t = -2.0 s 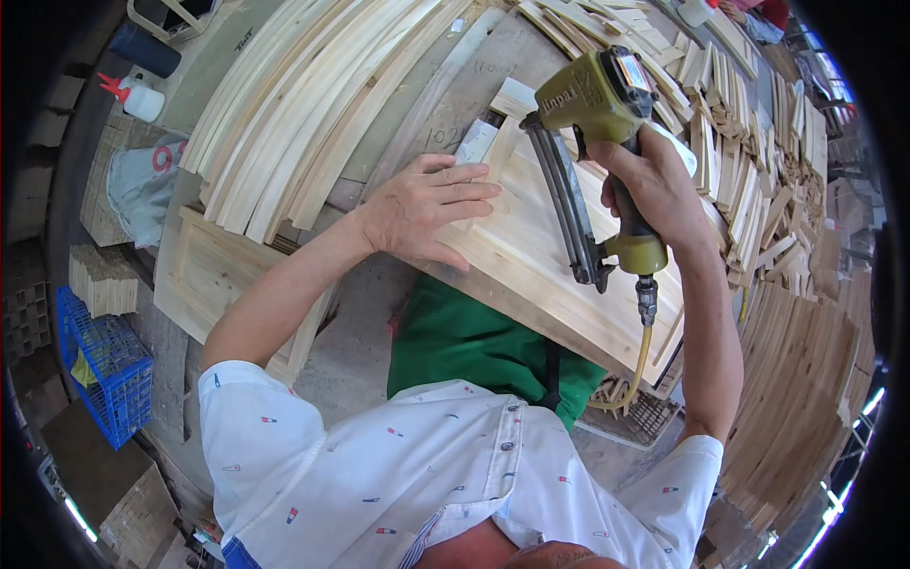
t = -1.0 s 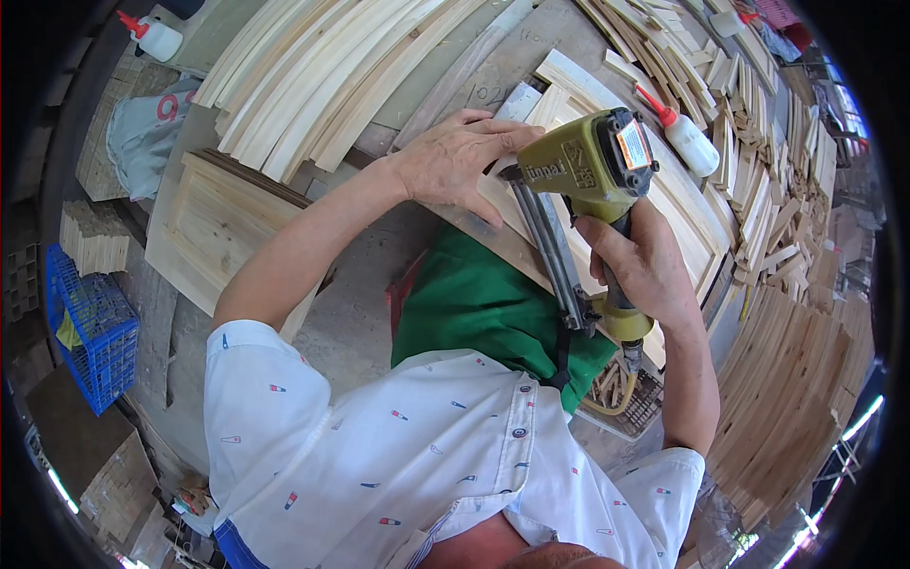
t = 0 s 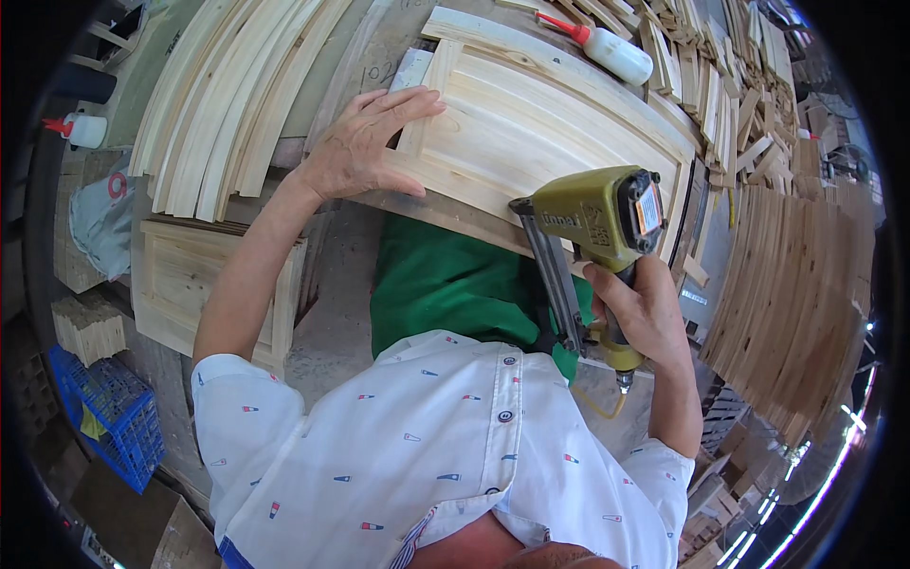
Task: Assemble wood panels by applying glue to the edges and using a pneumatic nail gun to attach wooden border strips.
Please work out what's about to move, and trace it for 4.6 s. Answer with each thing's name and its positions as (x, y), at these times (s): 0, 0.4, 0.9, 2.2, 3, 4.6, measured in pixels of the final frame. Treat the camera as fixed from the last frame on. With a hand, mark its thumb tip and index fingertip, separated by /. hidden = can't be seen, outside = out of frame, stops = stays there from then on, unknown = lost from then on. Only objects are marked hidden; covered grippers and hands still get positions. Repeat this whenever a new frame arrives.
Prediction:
olive-green pneumatic nail gun: (593, 249) (655, 301) (655, 304) (725, 260) stops
wood panel with border frame: (540, 145) (546, 158) (546, 168) (567, 157) (554, 146) (219, 298)
left hand: (419, 198)/(440, 102) (411, 192)/(415, 94) (402, 189)/(401, 96) (526, 233)/(538, 213) (544, 255)/(546, 216) (219, 313)/(205, 311)
right hand: (591, 274)/(598, 264) (645, 320)/(650, 315) (642, 330)/(648, 312) (660, 240)/(674, 226) (700, 219)/(705, 194) (334, 284)/(329, 269)

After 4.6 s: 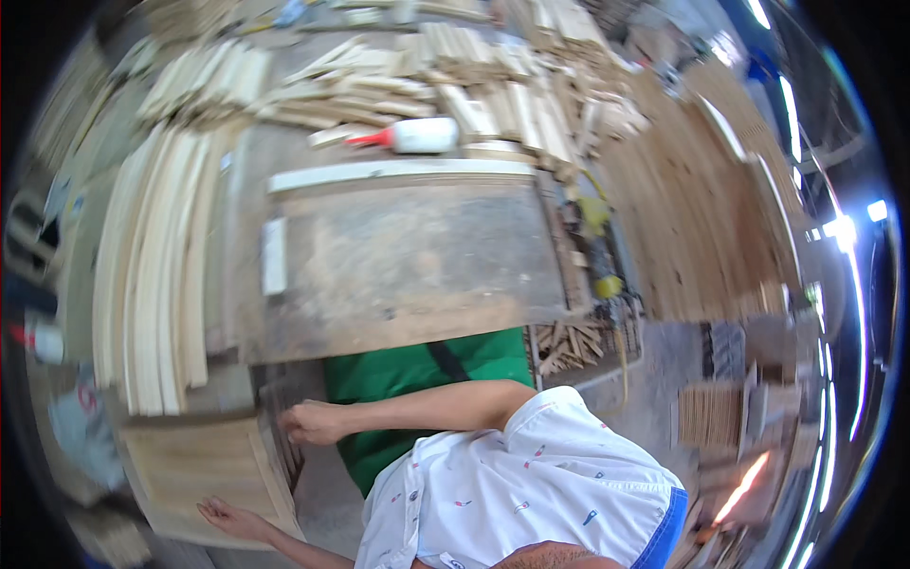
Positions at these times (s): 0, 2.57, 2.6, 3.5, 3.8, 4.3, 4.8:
white glue bottle with red nozzle: (419, 137) (419, 137) (419, 137) (426, 132) (425, 135) (482, 221) (470, 183)
left hand: (211, 497)/(198, 499) (304, 324)/(285, 291) (305, 331)/(286, 296) (420, 156)/(426, 118) (416, 148)/(428, 119) (483, 241)/(489, 194) (355, 305)/(341, 269)
right hand: (295, 439)/(286, 427) (525, 307)/(507, 319) (527, 306)/(509, 318) (519, 327)/(504, 324) (537, 321)/(524, 315) (503, 229)/(480, 206) (489, 185)/(479, 162)

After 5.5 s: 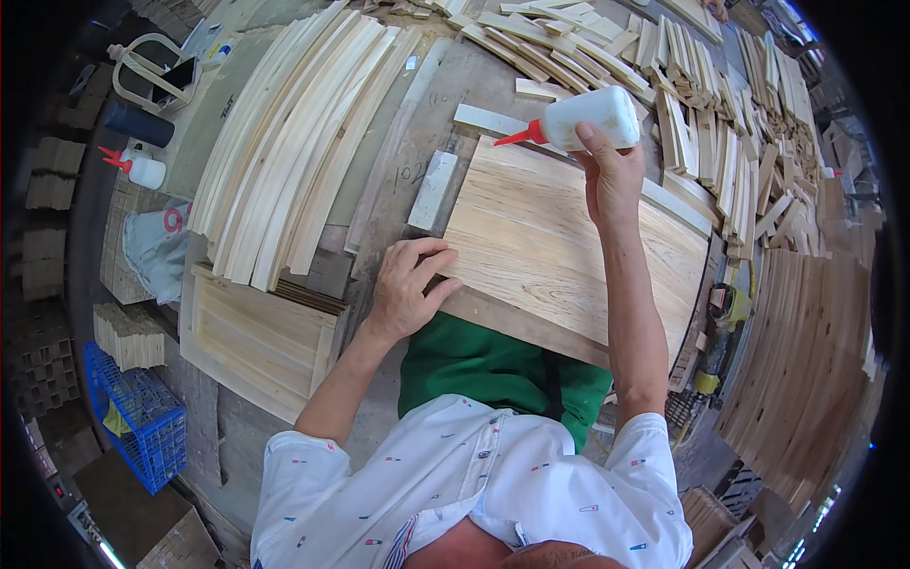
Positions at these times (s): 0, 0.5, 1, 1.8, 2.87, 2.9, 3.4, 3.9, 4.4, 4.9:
white glue bottle with red nozzle: (583, 121) (565, 116) (653, 171) (755, 266) (725, 384) (730, 388) (603, 162) (639, 169) (579, 133) (553, 169)
left hand: (454, 283)/(452, 254) (451, 282)/(449, 255) (448, 279)/(446, 254) (434, 275)/(434, 249) (439, 277)/(436, 256) (455, 278)/(453, 258) (481, 254)/(474, 230) (457, 253)/(459, 233) (437, 269)/(438, 230) (433, 266)/(435, 226)
right hand: (582, 126)/(603, 103) (559, 117)/(584, 97) (653, 171)/(668, 155) (754, 258)/(765, 261) (720, 381)/(721, 371) (723, 395)/(721, 383) (592, 119)/(577, 107) (655, 176)/(636, 155) (576, 129)/(602, 113) (553, 167)/(583, 142)

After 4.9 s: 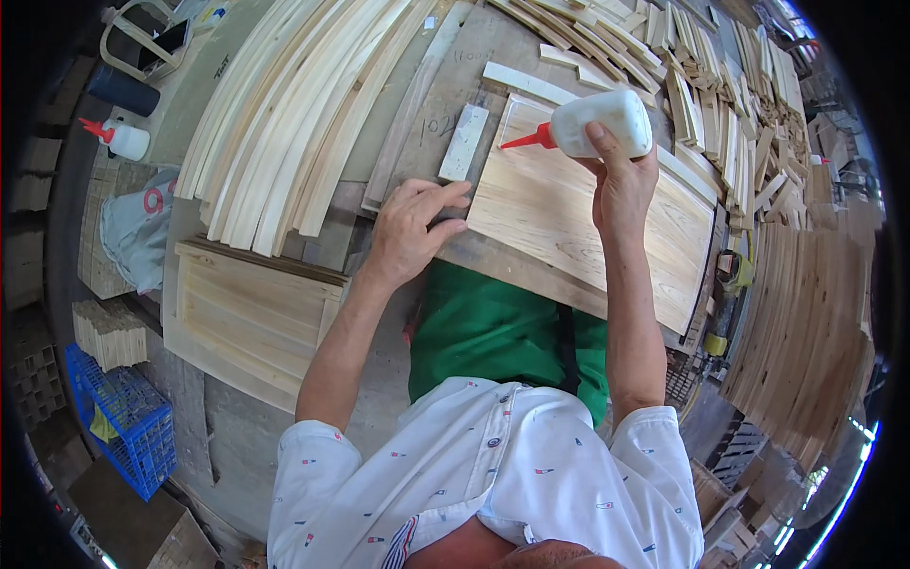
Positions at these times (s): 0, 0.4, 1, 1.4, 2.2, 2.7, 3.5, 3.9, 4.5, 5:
white glue bottle with red nozzle: (594, 127) (575, 194) (610, 232) (691, 306) (744, 351) (682, 129) (669, 113) stops
long wooden border strip: hidden hidden hidden hidden hidden (311, 103) (460, 105) (600, 239) (628, 157) (626, 152)
left hand: (458, 225)/(464, 182) (455, 221)/(464, 180) (451, 215)/(461, 180) (428, 201)/(436, 178) (329, 126)/(317, 101) (317, 114)/(308, 85) (405, 152)/(416, 105) (565, 240)/(589, 232) (620, 168)/(633, 156) (621, 160)/(630, 150)
right hand: (593, 125)/(615, 106) (571, 199)/(595, 167) (594, 242)/(628, 205) (680, 312)/(707, 290) (756, 363)/(749, 342) (673, 139)/(680, 117) (677, 199)/(656, 183) (699, 266)/(690, 255) (720, 304)/(718, 288) (714, 338)/(713, 323)

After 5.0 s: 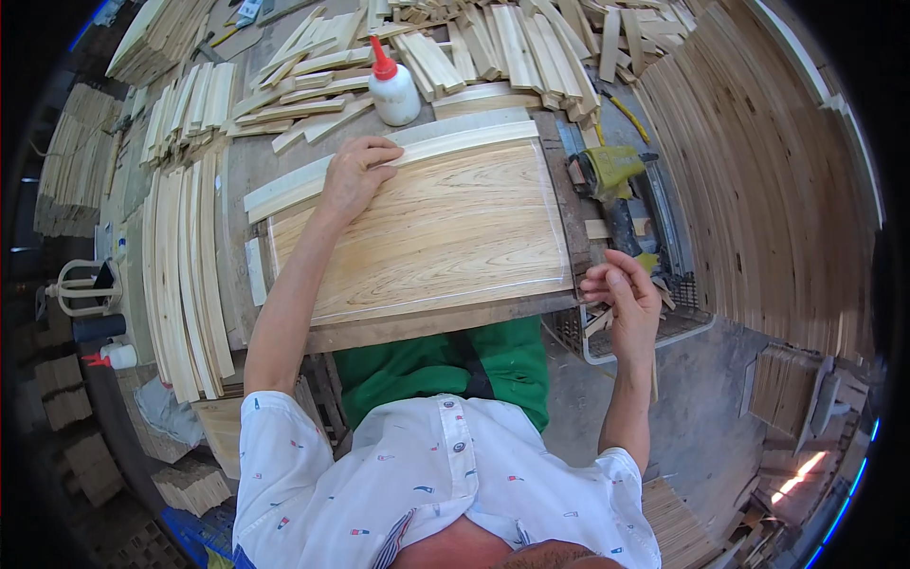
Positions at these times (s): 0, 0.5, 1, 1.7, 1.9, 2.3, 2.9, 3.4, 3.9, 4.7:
olive-green pneumatic nail gun: (617, 199) (617, 199) (617, 199) (617, 205) (621, 207) (621, 195) (583, 140) (567, 140) (567, 133) (556, 142)
long wooden border strip: (391, 159) (408, 122) (384, 158) (376, 137) (381, 146) (395, 155) (391, 168) (390, 173) (389, 165) (382, 163)
left hand: (391, 171)/(396, 153) (416, 147)/(413, 147) (384, 167)/(382, 157) (369, 153)/(374, 141) (374, 160)/(378, 149) (392, 168)/(394, 157) (396, 172)/(399, 159) (394, 174)/(397, 162) (393, 172)/(395, 157) (285, 213)/(279, 191)
right hand: (614, 270)/(605, 251) (632, 217)/(628, 203) (590, 209)/(603, 191) (578, 193)/(586, 180) (582, 204)/(594, 189) (610, 211)/(628, 187) (583, 141)/(593, 148) (570, 142)/(579, 150) (559, 142)/(568, 139) (539, 140)/(553, 144)

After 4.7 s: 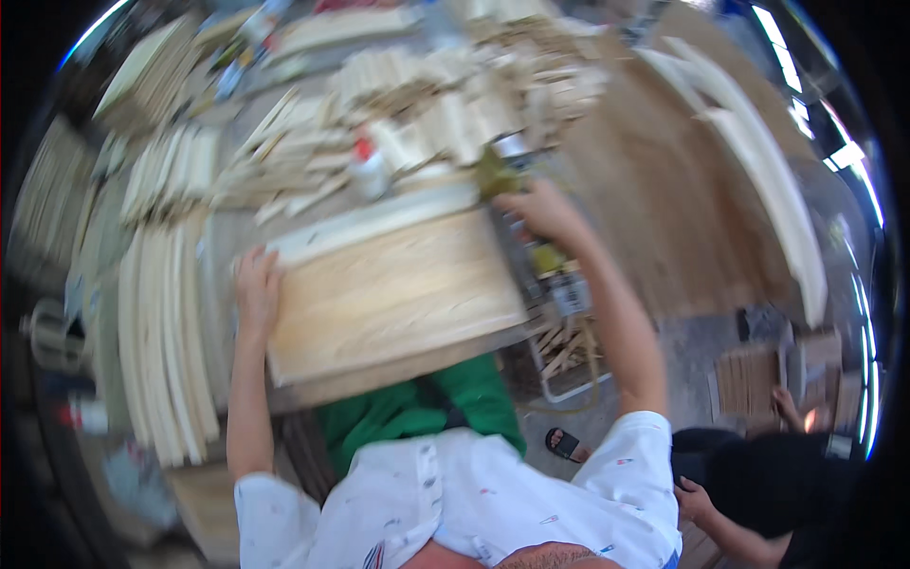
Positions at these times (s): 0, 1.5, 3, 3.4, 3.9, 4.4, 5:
olive-green pneumatic nail gun: (515, 199) (288, 250) (462, 207) (569, 206) (555, 229) (557, 237) (554, 242)
long wooden border strip: (363, 230) (389, 218) (356, 234) (365, 228) stops
left hand: (278, 271)/(273, 250) (263, 275)/(259, 263) (251, 280)/(249, 270) (250, 278)/(247, 268) (247, 280)/(244, 268) (257, 282)/(247, 266) (339, 253)/(339, 227)
right hand: (499, 201)/(508, 204) (277, 260)/(292, 255) (459, 209)/(472, 213) (566, 219)/(572, 213) (551, 252)/(571, 223) (569, 274)/(584, 250) (826, 327)/(803, 298)

